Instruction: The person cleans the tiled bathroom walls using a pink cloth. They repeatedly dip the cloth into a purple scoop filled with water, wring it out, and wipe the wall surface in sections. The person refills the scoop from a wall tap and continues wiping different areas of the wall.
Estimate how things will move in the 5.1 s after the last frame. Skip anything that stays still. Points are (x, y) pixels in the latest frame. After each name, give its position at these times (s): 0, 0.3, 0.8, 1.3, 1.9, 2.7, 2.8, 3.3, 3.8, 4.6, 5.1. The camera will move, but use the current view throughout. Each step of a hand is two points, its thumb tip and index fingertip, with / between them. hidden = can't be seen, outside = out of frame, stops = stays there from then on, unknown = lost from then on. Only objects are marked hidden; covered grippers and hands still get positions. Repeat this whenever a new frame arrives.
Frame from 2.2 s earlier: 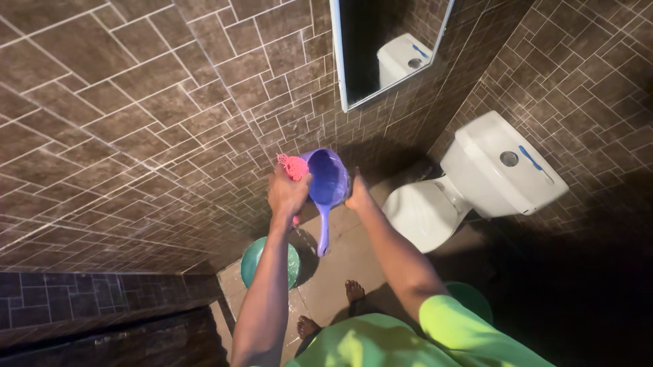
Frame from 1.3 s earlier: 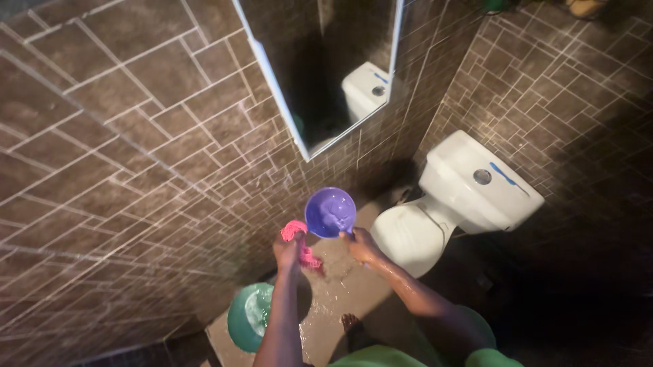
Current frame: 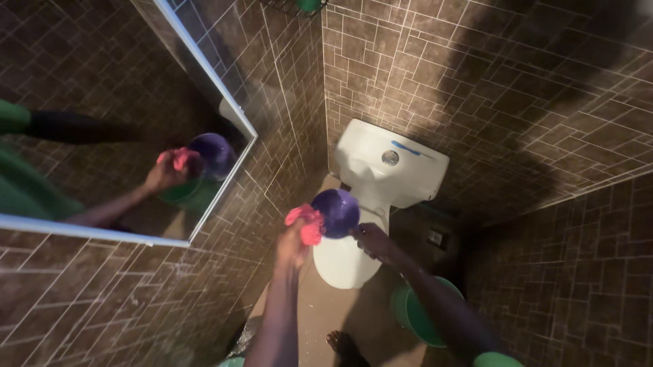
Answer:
pink cloth: (307, 223) (262, 256) (273, 318) (225, 281) (196, 297) (184, 242) (181, 244) (187, 246) (177, 269) (208, 317) (205, 309)
purple plastic scoop: (336, 213) (351, 151) (351, 127) (335, 171) stops
left hand: (305, 216)/(310, 208) (268, 254)/(265, 242) (268, 302)/(273, 302) (224, 292)/(234, 289) (182, 295)/(196, 293) (187, 234)/(199, 232) (188, 235)/(201, 236) (183, 248)/(195, 244) (162, 281)/(148, 278) (179, 297)/(199, 299) (180, 312)/(204, 312)
right hand: (350, 230)/(354, 240) (372, 168)/(368, 173) (370, 161)/(368, 162) (234, 266)/(229, 263) (174, 300)/(197, 300) (160, 238)/(177, 250) (163, 237)/(176, 245) (178, 241)/(178, 251) (170, 275)/(170, 268) (185, 298)/(197, 304) (198, 295)/(210, 304)

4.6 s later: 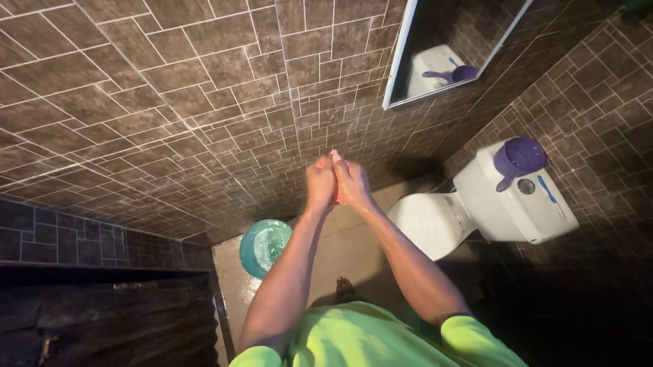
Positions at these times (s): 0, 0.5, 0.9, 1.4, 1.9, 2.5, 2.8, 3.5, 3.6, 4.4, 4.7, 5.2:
pink cloth: (338, 183) (346, 175) (347, 185) (338, 194) (334, 189) (323, 185) (291, 198) (103, 223) outside outside outside outside
left hand: (331, 154)/(339, 167) (336, 162)/(343, 177) (341, 170)/(347, 183) (335, 176)/(338, 165) (329, 163)/(341, 174) (309, 168)/(320, 166) (268, 191)/(269, 184) (101, 219)/(94, 203) outside outside outside outside
right hand: (340, 157)/(334, 169) (349, 162)/(347, 176) (352, 167)/(347, 186) (345, 165)/(337, 169) (346, 167)/(327, 175) (335, 175)/(322, 174) (280, 179)/(281, 179) (174, 212)/(178, 198) (180, 204)/(182, 192) (215, 147)/(214, 127) (159, 39)/outside outside

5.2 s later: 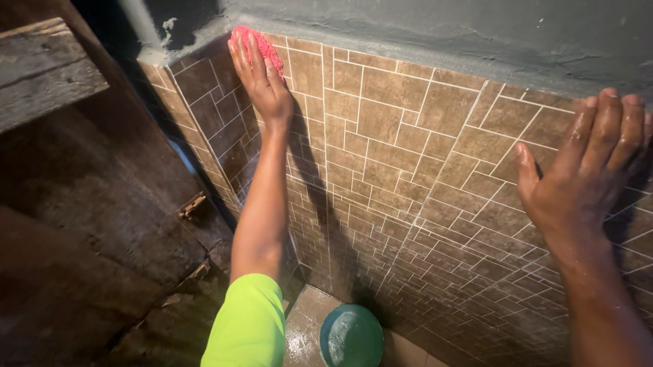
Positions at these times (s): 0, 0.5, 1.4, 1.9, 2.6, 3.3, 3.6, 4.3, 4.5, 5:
pink cloth: (258, 54) (339, 71) (469, 98) (572, 111) outside outside outside outside outside (585, 178)
left hand: (266, 61)/(252, 34) (351, 95)/(344, 60) (478, 116)/(486, 85) (574, 132)/(610, 103) outside outside outside (623, 237)/(649, 238) (612, 234)/outside (546, 202)/(550, 197)
right hand: (528, 159)/(593, 115) (493, 149)/(557, 102) (529, 171)/(605, 127) (599, 206)/outside (626, 261)/outside (638, 313)/outside (632, 321)/outside (592, 300)/outside (575, 288)/(649, 270) (524, 260)/(583, 236)

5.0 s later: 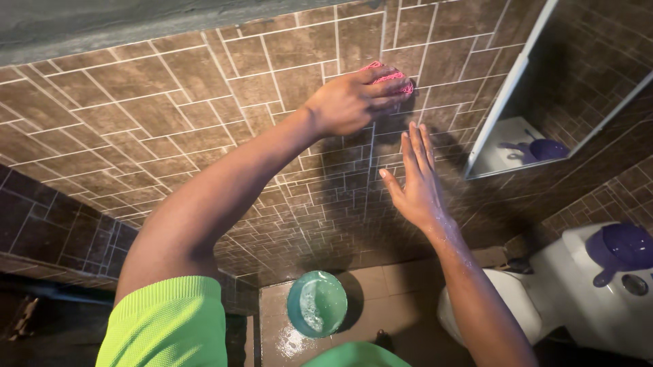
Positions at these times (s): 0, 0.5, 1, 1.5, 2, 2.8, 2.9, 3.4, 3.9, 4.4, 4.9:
pink cloth: (387, 81) (338, 89) (288, 93) (234, 97) (193, 101) (116, 113) (111, 111) (72, 119) (63, 120) (76, 142) (88, 153)
left hand: (373, 116)/(375, 109) (328, 124)/(350, 109) (293, 129)/(312, 100) (245, 131)/(259, 102) (201, 139)/(224, 124) (129, 149)/(151, 130) (127, 150)/(148, 130) (102, 153)/(106, 118) (106, 136)/(58, 107) (101, 155)/(70, 129) (120, 162)/(80, 140)
right hand: (383, 172)/(406, 129) (328, 164)/(347, 117) (291, 167)/(302, 120) (245, 171)/(251, 122) (210, 178)/(209, 128) (142, 194)/(135, 140) (135, 192)/(127, 139) (110, 192)/(89, 137) (111, 195)/(87, 143) (131, 206)/(108, 155) (160, 219)/(136, 168)

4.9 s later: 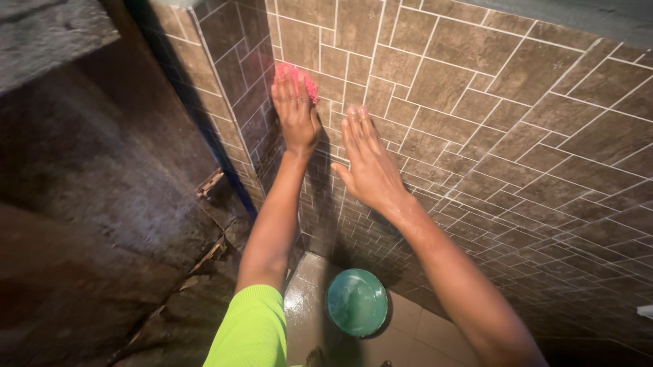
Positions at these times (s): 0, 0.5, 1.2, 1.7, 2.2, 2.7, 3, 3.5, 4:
pink cloth: (296, 85) (320, 94) (367, 101) (435, 126) (522, 143) (606, 164) (647, 175) outside outside
left hand: (309, 102)/(300, 72) (333, 105)/(328, 83) (388, 114)/(381, 92) (463, 138)/(453, 117) (551, 157)/(548, 134) (634, 185)/(645, 161) outside outside (645, 230)/outside
right hand: (333, 167)/(345, 117) (338, 170)/(348, 122) (378, 170)/(395, 124) (430, 182)/(459, 137) (507, 196)/(556, 155) (576, 216)/(645, 182) (606, 226)/outside (621, 240)/outside (600, 240)/outside

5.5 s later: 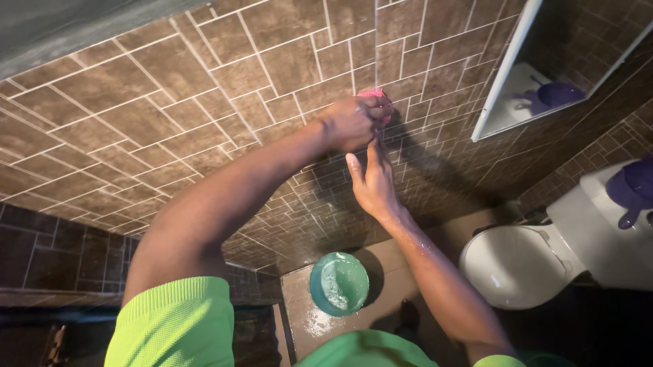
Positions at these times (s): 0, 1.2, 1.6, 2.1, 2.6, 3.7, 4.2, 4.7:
pink cloth: (374, 105) (279, 134) (251, 145) (204, 159) (176, 165) (112, 167) (138, 195) (166, 198)
left hand: (367, 138)/(378, 125) (271, 165)/(282, 153) (246, 176)/(263, 160) (202, 186)/(229, 171) (176, 187)/(206, 169) (151, 182)/(101, 160) (172, 205)/(131, 188) (200, 202)/(156, 193)
right hand: (349, 157)/(372, 130) (254, 194)/(275, 160) (230, 205)/(250, 169) (191, 225)/(205, 183) (176, 238)/(181, 192) (209, 237)/(214, 193) (225, 244)/(230, 200) (234, 253)/(232, 212)

